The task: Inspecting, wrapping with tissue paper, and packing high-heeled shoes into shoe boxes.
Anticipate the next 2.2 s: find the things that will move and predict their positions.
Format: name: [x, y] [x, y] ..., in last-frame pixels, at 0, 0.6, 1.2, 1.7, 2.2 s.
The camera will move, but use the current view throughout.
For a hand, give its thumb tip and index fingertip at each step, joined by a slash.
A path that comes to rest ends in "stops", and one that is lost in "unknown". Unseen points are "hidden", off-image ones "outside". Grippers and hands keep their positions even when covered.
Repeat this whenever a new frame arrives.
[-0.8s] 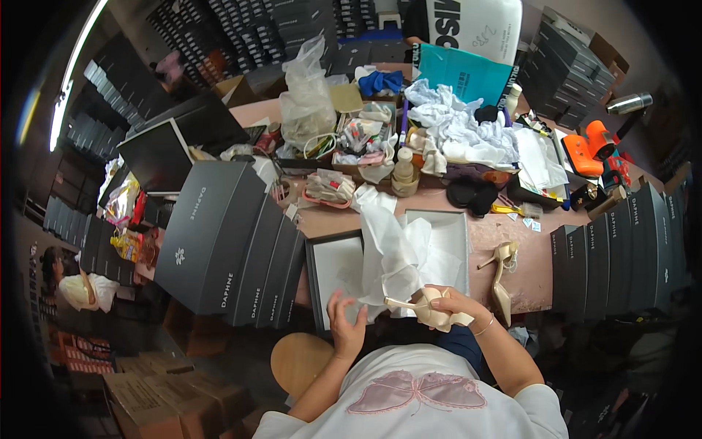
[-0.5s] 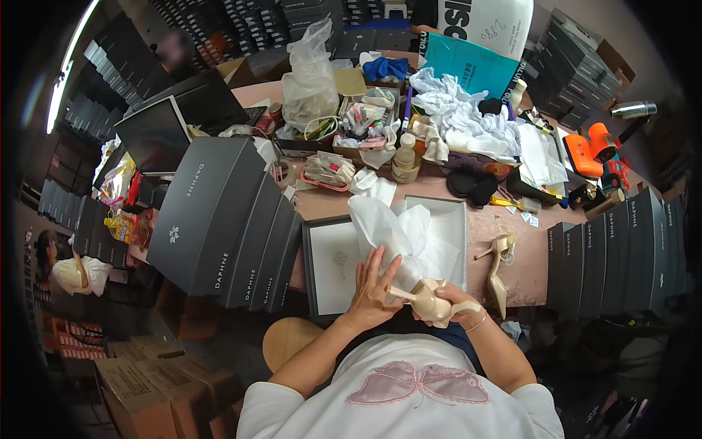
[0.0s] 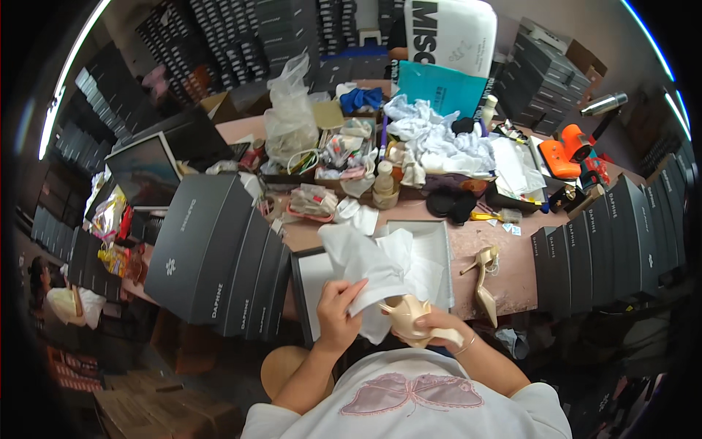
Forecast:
white tissue shoe bag: [364, 271] [377, 272] [360, 276] [479, 289] [392, 271]
white tissue shoe bag: [419, 269] [419, 269] [419, 269] [425, 256] [412, 163]
left hand: [367, 304]/[368, 283] [385, 333]/[397, 312] [342, 329]/[340, 311] [412, 317]/[424, 289] [359, 212]/[366, 192]
right hand: [417, 319]/[394, 309] [373, 300]/[371, 286] [348, 311]/[345, 293] [483, 284]/[481, 271] [397, 297]/[406, 276]

